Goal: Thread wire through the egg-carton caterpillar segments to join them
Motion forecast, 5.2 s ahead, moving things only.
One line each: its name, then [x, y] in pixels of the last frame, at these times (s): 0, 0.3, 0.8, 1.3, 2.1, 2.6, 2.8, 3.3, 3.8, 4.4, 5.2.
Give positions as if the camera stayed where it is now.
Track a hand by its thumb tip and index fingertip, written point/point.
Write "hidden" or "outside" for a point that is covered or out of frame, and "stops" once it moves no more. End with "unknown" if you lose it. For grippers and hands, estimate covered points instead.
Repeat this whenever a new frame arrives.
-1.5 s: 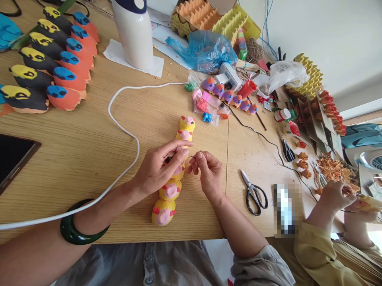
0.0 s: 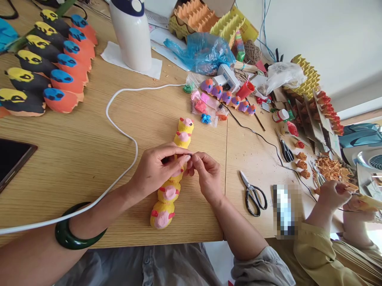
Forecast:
small thin black wire-like piece: [191, 155] [191, 154] [192, 152] [188, 152] [199, 152] [193, 156] [191, 152] [202, 147] [200, 153] [191, 155] [190, 153]
left hand: [189, 156]/[193, 155] [188, 155]/[194, 155] [186, 161]/[194, 155] [185, 152]/[189, 155] [184, 149]/[186, 156] [188, 157]/[193, 157] [187, 155]/[194, 151] [181, 148]/[187, 146] [183, 148]/[188, 149] [190, 159]/[193, 156] [187, 153]/[189, 153]
right hand: [193, 155]/[189, 165] [193, 154]/[187, 166] [192, 153]/[188, 168] [195, 156]/[191, 147] [200, 148]/[195, 160] [196, 150]/[192, 168] [193, 151]/[190, 159] [205, 144]/[201, 155] [202, 145]/[199, 158] [193, 149]/[192, 166] [199, 148]/[189, 157]

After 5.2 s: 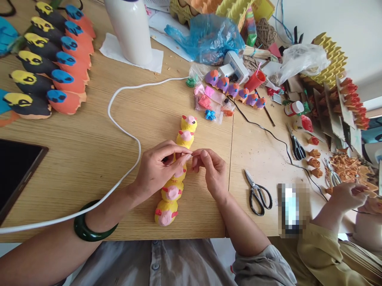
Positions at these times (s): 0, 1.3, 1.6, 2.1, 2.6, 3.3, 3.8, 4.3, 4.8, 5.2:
right hand: [202, 149]/[192, 158] [197, 151]/[194, 158] [197, 151]/[193, 159] [196, 151]/[192, 160] [195, 153]/[191, 160] stops

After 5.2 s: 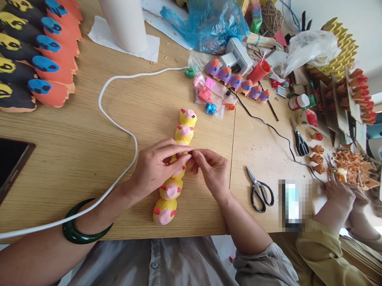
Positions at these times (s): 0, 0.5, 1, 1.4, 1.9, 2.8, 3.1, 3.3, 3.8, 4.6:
small thin black wire-like piece: [190, 153] [190, 152] [191, 153] [193, 151] [194, 150] [191, 151] [191, 151] [190, 149] [192, 152] [200, 151]
left hand: [188, 154]/[196, 152] [187, 152]/[193, 150] [186, 153]/[195, 150] [186, 149]/[190, 150] [186, 150]/[192, 149] [188, 151]/[191, 153] [190, 153]/[192, 155] [189, 149]/[190, 154] [191, 150]/[193, 156] [183, 143]/[184, 153]
right hand: [193, 149]/[187, 158] [192, 151]/[187, 155] [193, 151]/[190, 158] [195, 150]/[193, 156] [197, 147]/[187, 156] [191, 151]/[188, 160] [190, 152]/[190, 161] [195, 148]/[191, 161] [192, 158]/[190, 145] [201, 145]/[199, 157]

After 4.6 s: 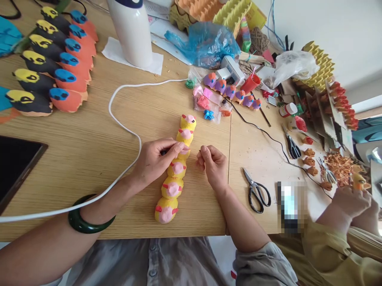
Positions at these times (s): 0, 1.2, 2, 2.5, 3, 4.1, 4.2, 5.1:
small thin black wire-like piece: [200, 151] [193, 154] [195, 148] [192, 152] stops
left hand: [184, 144]/[185, 154] [192, 156]/[194, 156] [187, 147]/[191, 149] [188, 153]/[192, 152] [187, 151]/[194, 147] [188, 154]/[192, 150] stops
right hand: [200, 145]/[199, 157] [195, 150]/[193, 164] [197, 147]/[194, 154] [195, 149]/[190, 160] [196, 148]/[194, 156] [195, 149]/[190, 161] [194, 150]/[189, 161] [196, 150]/[188, 163]

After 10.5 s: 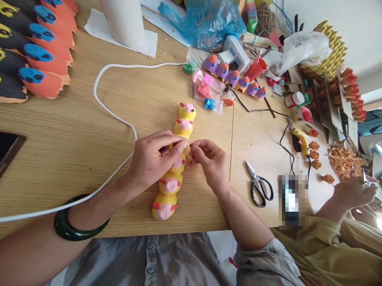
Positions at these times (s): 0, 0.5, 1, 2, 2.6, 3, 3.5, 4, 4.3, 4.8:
small thin black wire-like piece: [189, 143] [189, 143] [190, 144] [192, 144] [180, 131] [179, 113] [184, 107] stops
left hand: [187, 143]/[190, 145] [187, 141]/[186, 143] [190, 143]/[189, 146] [189, 139]/[189, 145] [181, 132]/[180, 134] [180, 111]/[178, 115] [186, 107]/[184, 109] [187, 108]/[184, 111] [185, 106]/[182, 111] [188, 108]/[181, 102]
right hand: [190, 144]/[192, 149] [191, 143]/[189, 147] [189, 145]/[191, 150] [193, 143]/[195, 147] [200, 136]/[194, 140] [198, 137]/[193, 140] stops

